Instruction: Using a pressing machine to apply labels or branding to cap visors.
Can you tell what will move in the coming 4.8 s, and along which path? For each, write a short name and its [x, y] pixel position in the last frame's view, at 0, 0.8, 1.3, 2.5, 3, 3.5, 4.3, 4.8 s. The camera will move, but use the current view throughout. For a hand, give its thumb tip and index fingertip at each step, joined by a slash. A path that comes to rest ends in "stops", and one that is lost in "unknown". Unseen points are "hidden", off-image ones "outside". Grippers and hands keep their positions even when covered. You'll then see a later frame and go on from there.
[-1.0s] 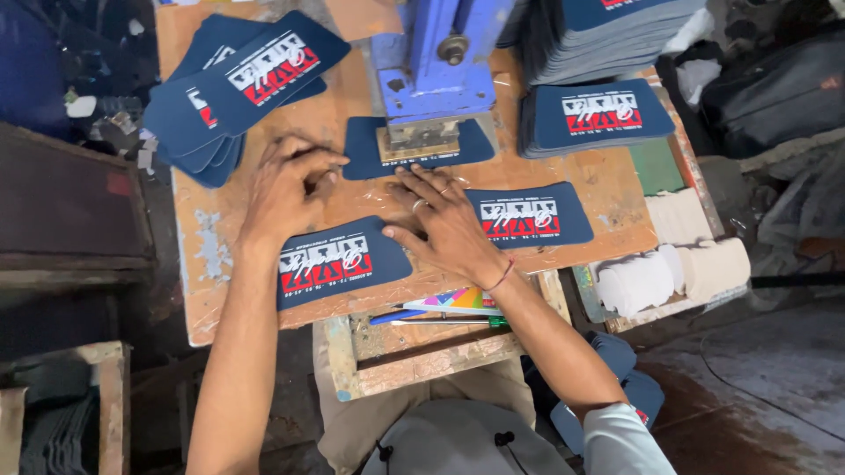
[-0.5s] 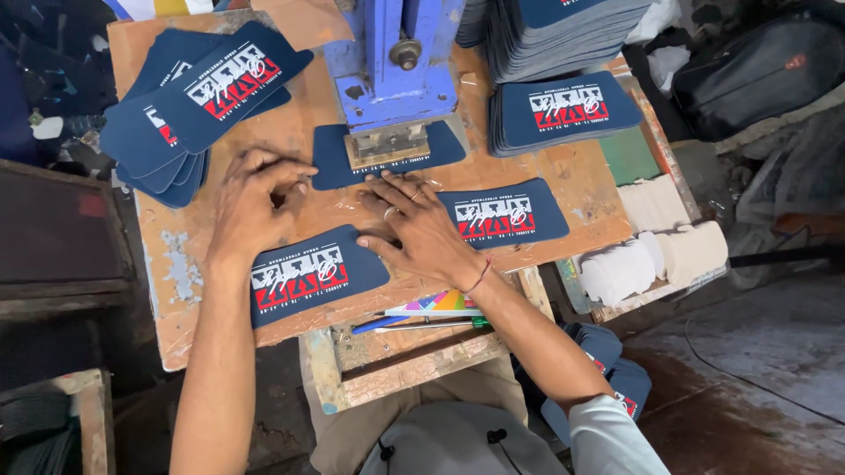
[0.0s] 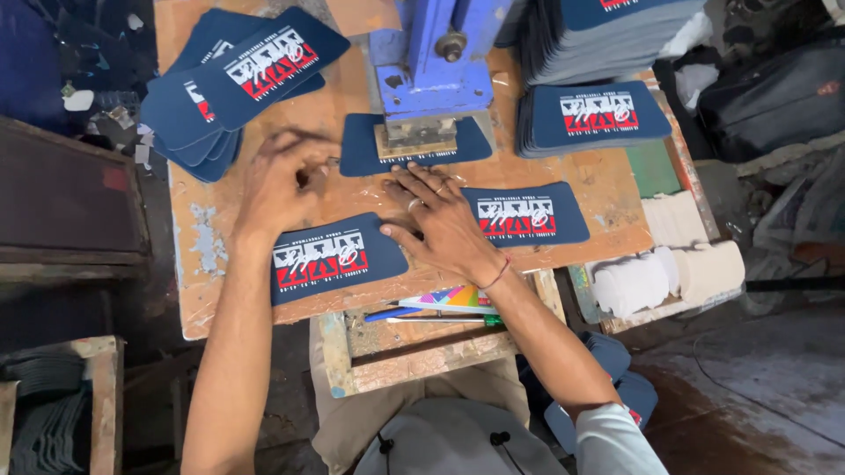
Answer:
navy visor with red and white logo: [416, 141] [416, 141] [416, 141] [417, 138] [302, 60] [257, 54] [279, 57] [286, 73]
navy visor with red and white logo: [516, 216] [501, 223] [499, 227] [494, 222] [428, 149] [412, 140] [422, 151] [422, 151]
navy visor with red and white logo: [325, 259] [317, 263] [308, 267] [334, 266] stops
left hand: [321, 170]/[334, 150] [283, 288]/[235, 235] [258, 276]/[229, 250] [356, 137]/[348, 113] [261, 56]/[258, 40] [206, 54]/[199, 33] [210, 69]/[207, 38] [206, 82]/[202, 48]
right hand: [385, 230]/[388, 184] [536, 239]/[571, 198] [558, 237]/[579, 209] [452, 292]/[462, 237] [384, 228]/[390, 167] [363, 222]/[368, 172] [380, 231]/[391, 182] [380, 237]/[391, 188]

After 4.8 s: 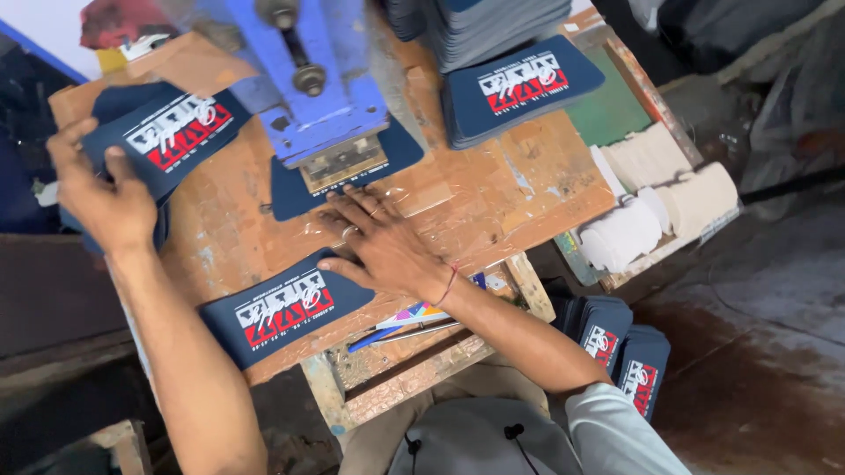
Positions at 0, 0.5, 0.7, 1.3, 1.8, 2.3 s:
navy visor with red and white logo: [169, 135] [182, 143] [171, 142] [147, 138] [139, 141] [129, 143]
left hand: [110, 160]/[91, 129] [115, 174]/[93, 144] [107, 177]/[90, 149] [98, 156]/[71, 124] [96, 156]/[71, 125] [91, 152]/[63, 122]
right hand: [323, 267]/[322, 214] [325, 273]/[325, 220] [322, 272]/[326, 224] [329, 263]/[326, 225] [333, 252]/[328, 225] [402, 173]/[384, 156]

